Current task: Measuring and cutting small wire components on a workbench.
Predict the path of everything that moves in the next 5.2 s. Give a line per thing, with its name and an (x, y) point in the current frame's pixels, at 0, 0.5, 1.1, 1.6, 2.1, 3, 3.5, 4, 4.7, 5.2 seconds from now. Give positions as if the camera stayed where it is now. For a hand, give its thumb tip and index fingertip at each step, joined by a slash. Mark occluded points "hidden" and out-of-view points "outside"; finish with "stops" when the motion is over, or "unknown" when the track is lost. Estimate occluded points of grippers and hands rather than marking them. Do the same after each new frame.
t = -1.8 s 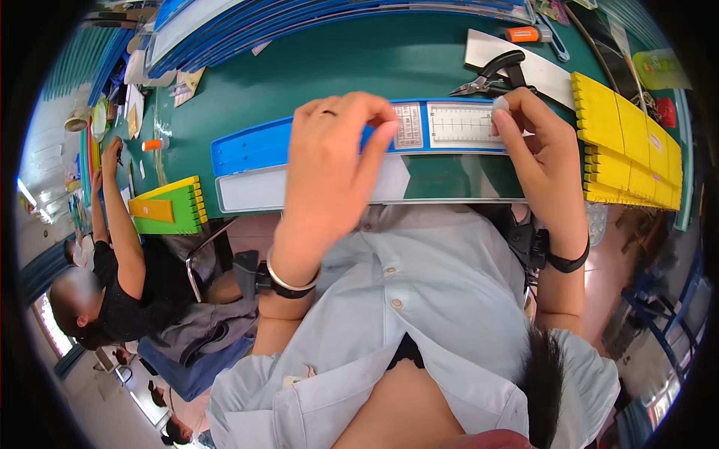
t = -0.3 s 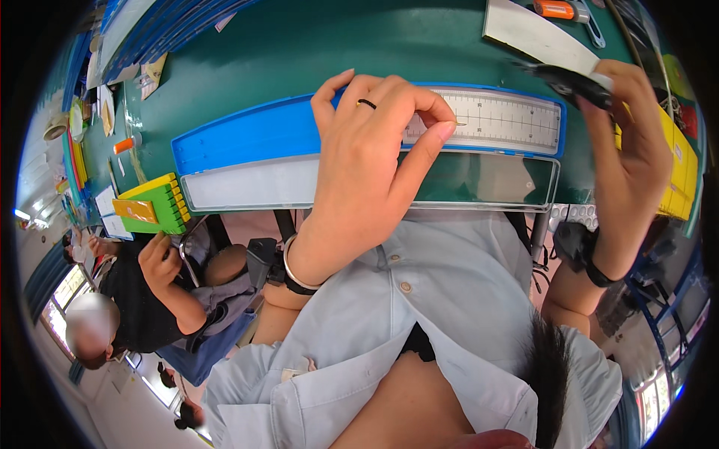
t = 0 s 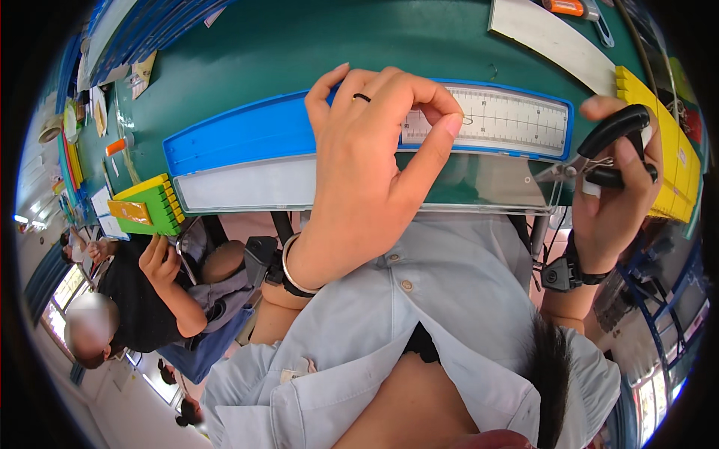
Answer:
black-handled needle-nose pliers: (601, 152) (545, 134) (542, 151) (541, 152) (539, 152) (546, 157) (540, 155) (596, 155) (599, 156) (593, 159)
pair of fishhooks on thin line: (467, 118) (467, 122) (477, 140) (485, 143) (478, 141) (485, 143) (472, 142) (498, 139) (530, 137) (529, 141)
left hand: (450, 124)/(436, 122) (446, 128)/(437, 122) (439, 197)/(440, 137) (442, 209)/(457, 144) (426, 202)/(453, 146) (428, 201)/(459, 147) (437, 197)/(446, 139) (478, 93)/(513, 59) (505, 132)/(528, 112) (507, 133)/(516, 133)
right hand: (622, 125)/(607, 97) (554, 141)/(585, 137) (557, 141)/(577, 153) (564, 143)/(584, 159) (558, 139)/(581, 160) (569, 138)/(591, 165) (557, 137)/(581, 161) (611, 147)/(626, 158) (626, 158)/(621, 140) (621, 150)/(619, 138)

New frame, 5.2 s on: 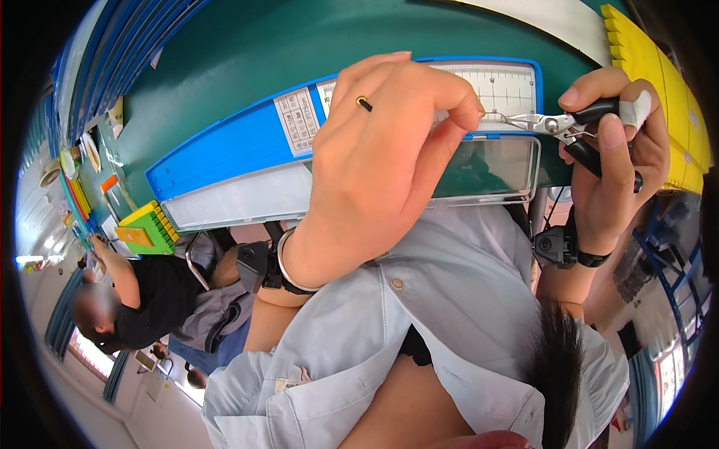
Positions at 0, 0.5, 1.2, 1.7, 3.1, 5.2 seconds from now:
black-handled needle-nose pliers: (573, 128) (574, 126) (580, 133) (573, 136) (644, 197) (433, 223)
pair of fishhooks on thin line: (494, 114) (492, 113) (509, 122) (504, 123) (471, 104) hidden
left hand: (457, 111)/(456, 110) (458, 113)/(460, 118) (463, 215)/(481, 119) (468, 215)/(477, 129) unknown
right hand: (611, 113)/(609, 98) (615, 110)/(603, 90) (614, 115)/(621, 120) (602, 114)/(613, 128) (653, 175)/(666, 172) (392, 195)/(437, 153)

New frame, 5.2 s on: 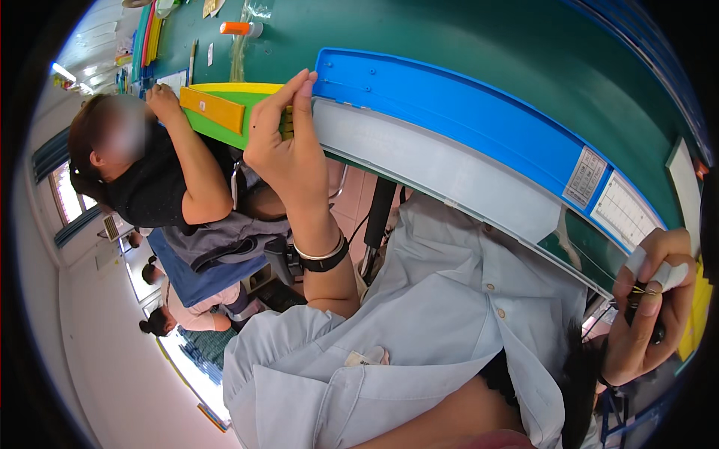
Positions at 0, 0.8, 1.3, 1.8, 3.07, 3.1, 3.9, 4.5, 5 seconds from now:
black-handled needle-nose pliers: (646, 309) (651, 302) (657, 305) (666, 304) (651, 284) (650, 284) (648, 291) (649, 295) (687, 317)
pair of fishhooks on thin line: (645, 290) (653, 283) (668, 281) (680, 287) (653, 252) (652, 252) (648, 261) (606, 261) (699, 282)
left hand: (310, 86)/(304, 75) (309, 85)/(301, 69) (297, 102)/(300, 70) (298, 88)/(308, 72) (310, 74)/(305, 67) (310, 74)/(305, 66) (320, 77)/(306, 86) (380, 84)/(361, 54) (644, 242)/(671, 236)
right hand: (648, 289)/(654, 275) (669, 284)/(658, 265) (680, 291)/(673, 272) (685, 283)/(684, 264) (663, 257)/(657, 244) (663, 257)/(657, 243) (660, 259)/(654, 249) (625, 273)/(640, 264) (690, 284)/(696, 276)

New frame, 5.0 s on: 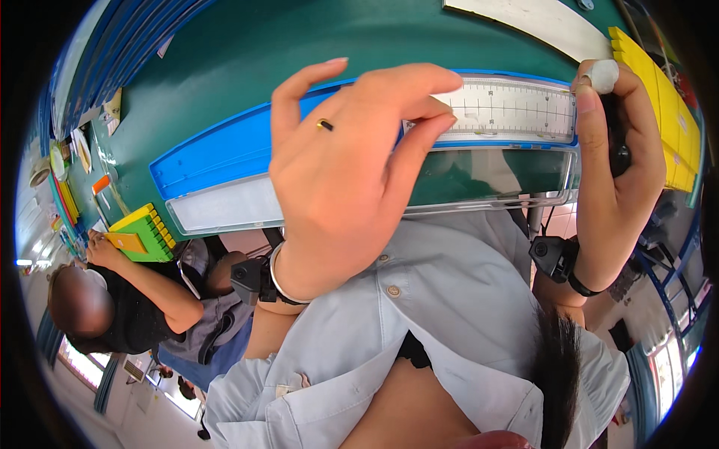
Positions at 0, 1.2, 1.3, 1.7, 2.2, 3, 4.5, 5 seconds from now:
black-handled needle-nose pliers: (617, 140) (629, 148) (647, 178) (538, 134) (504, 130) (509, 136) (566, 137) (568, 135)
long blue rig case with clear lid: (365, 146) (365, 146) (365, 146) (365, 146) (365, 146) (365, 146) (337, 147) (335, 144)
pair of fishhooks on thin line: (584, 79) (470, 95) (474, 97) (429, 106) (416, 120) (436, 130) hidden (461, 112)
left hand: (424, 112)/(428, 73) (443, 114)/(445, 89) (448, 116)/(444, 88) (406, 119)/(381, 69) (396, 126)/(357, 79) (392, 212)/(408, 133) (430, 129)/(414, 108) (438, 116)/(439, 87)
right hand: (584, 95)/(586, 79) (648, 121)/(634, 107) (696, 218)/(675, 167) (575, 153)/(583, 95) (505, 137)/(564, 113) (521, 121)/(558, 128) (583, 131)/(608, 128) (585, 131)/(610, 123)

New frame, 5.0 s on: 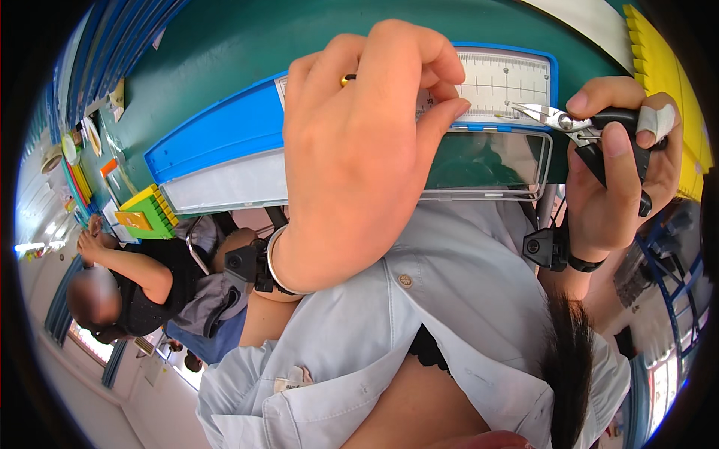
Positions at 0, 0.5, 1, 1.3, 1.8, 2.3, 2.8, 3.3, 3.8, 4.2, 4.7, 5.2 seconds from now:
pair of fishhooks on thin line: (462, 95) (506, 119) (505, 119) (509, 117) (516, 119) (512, 117) (504, 115) (505, 115) (507, 111) (510, 117) stops
left hand: (437, 98)/(434, 66) (469, 113)/(456, 95) (469, 107)/(447, 100) (459, 191)/(481, 112) (472, 216)/(482, 124) (474, 208)/(480, 122) (467, 196)/(473, 119) (461, 202)/(474, 113) (462, 203)/(482, 117) (468, 210)/(480, 126) (465, 209)/(477, 125) (469, 205)/(475, 121)
right hand: (607, 128)/(636, 122) (623, 132)/(645, 125) (607, 122)/(625, 120) (604, 154)/(629, 137) (607, 119)/(636, 133) (602, 115)/(636, 128) (601, 112)/(629, 130) (596, 111)/(628, 126) (592, 108)/(625, 123) (604, 117)/(641, 135) (600, 118)/(634, 128) (603, 116)/(637, 130)

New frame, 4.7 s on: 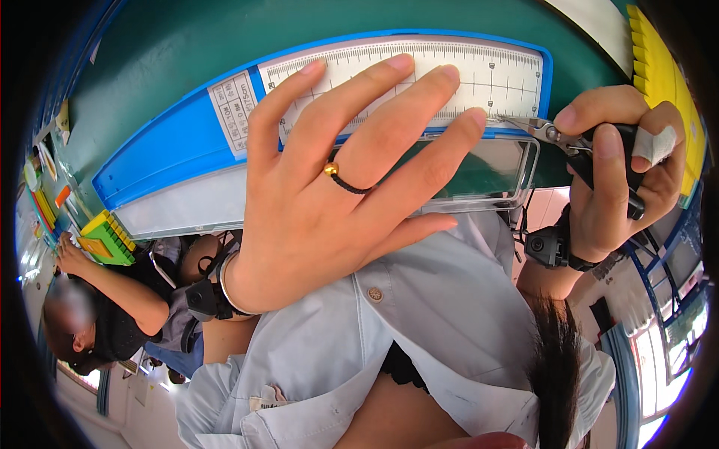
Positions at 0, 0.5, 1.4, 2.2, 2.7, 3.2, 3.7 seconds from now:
black-handled needle-nose pliers: (577, 144) (580, 142) (577, 139) (657, 196) (654, 216) (646, 191) (640, 190)
left hand: (441, 219)/(457, 126) (446, 215)/(454, 121) (443, 212)/(443, 117) (327, 166)/(304, 101) (287, 152)/(280, 126) (299, 152)/(288, 131) (291, 163)/(265, 133)
right hand: (603, 126)/(639, 141) (606, 124)/(642, 143) (605, 126)/(635, 143) (680, 256)/(689, 238) (652, 190)/(665, 193) (655, 178)/(668, 180) (650, 168)/(661, 175)

